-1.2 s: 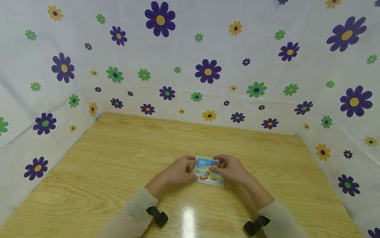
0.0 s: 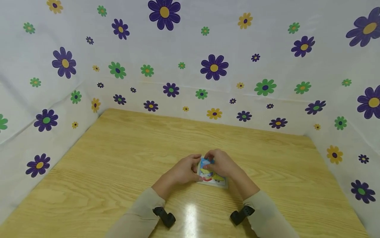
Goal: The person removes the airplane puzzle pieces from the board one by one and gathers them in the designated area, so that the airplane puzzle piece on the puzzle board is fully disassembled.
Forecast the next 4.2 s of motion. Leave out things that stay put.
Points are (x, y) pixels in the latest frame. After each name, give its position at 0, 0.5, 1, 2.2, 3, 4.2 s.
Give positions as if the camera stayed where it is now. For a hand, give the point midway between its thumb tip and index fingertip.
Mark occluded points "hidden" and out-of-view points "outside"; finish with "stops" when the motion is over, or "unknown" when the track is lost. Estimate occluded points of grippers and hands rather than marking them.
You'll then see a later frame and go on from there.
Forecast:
blue corner puzzle piece with cloud: (205, 163) (207, 163) (221, 163) (231, 164) hidden (234, 164)
blue sky edge puzzle piece: (214, 164) (214, 164) (214, 164) (214, 164) (215, 162) (234, 160)
right hand: (204, 162) (208, 158) (223, 158) (230, 158) (209, 162) (233, 156)

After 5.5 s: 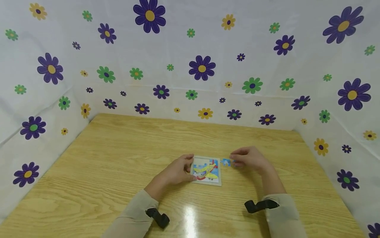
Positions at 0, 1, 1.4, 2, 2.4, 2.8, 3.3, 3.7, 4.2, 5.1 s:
airplane tail corner puzzle piece: (214, 163) (215, 163) (218, 162) (238, 159) (247, 160) (251, 162) (251, 164) hidden hidden (251, 165)
right hand: (230, 155) (211, 164) (217, 159) (236, 157) (245, 157) (249, 162) (250, 163) (240, 157) (227, 156) (203, 165)

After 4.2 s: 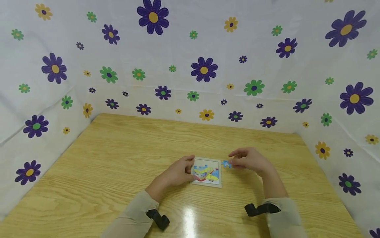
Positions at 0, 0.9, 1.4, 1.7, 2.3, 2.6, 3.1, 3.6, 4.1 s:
blue and yellow wing puzzle piece: (199, 171) (199, 171) (199, 170) (200, 169) (206, 169) (216, 168) (227, 167) (228, 169) (226, 172)
right hand: (228, 158) (204, 166) (202, 167) (203, 167) (210, 165) (220, 165) (231, 165) (230, 166) (228, 168)

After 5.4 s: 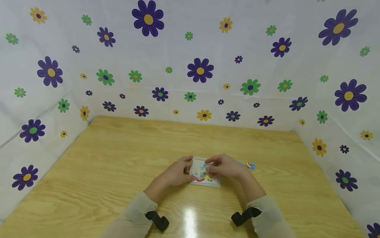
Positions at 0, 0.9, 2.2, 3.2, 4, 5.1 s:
yellow fuselage puzzle piece: (205, 169) (213, 169) (238, 171) hidden hidden hidden
right hand: (206, 165) (213, 163) (239, 169) (232, 167) (216, 169) (222, 167)

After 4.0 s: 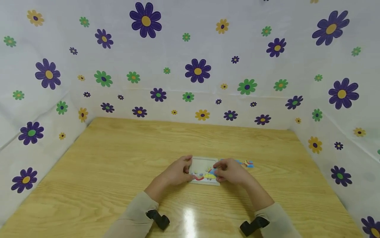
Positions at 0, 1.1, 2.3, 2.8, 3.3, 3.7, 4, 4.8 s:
blue and yellow edge puzzle piece: (213, 171) (219, 171) (250, 171) (252, 172) stops
right hand: (215, 168) (221, 166) (248, 168) (251, 169) (250, 170) (237, 168) (226, 169) (201, 171)

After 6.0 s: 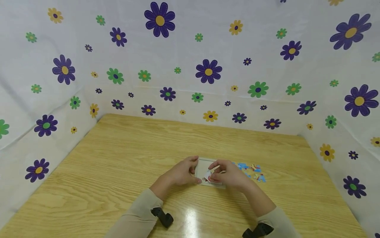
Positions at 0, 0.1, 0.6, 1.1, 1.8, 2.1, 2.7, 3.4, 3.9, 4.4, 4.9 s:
red and white corner puzzle piece: (210, 177) (213, 177) (222, 180) (230, 182) (230, 185) (229, 185) hidden hidden hidden hidden (230, 186)
white, red and yellow puzzle piece: (210, 179) (210, 179) (210, 179) (210, 179) (210, 179) (210, 179) (210, 179) (209, 178) (209, 178) (220, 179) (237, 183)
right hand: (211, 171) (213, 171) (222, 173) (231, 178) (230, 182) (230, 181) (211, 177) (212, 176) (212, 175) (223, 175) (237, 178)

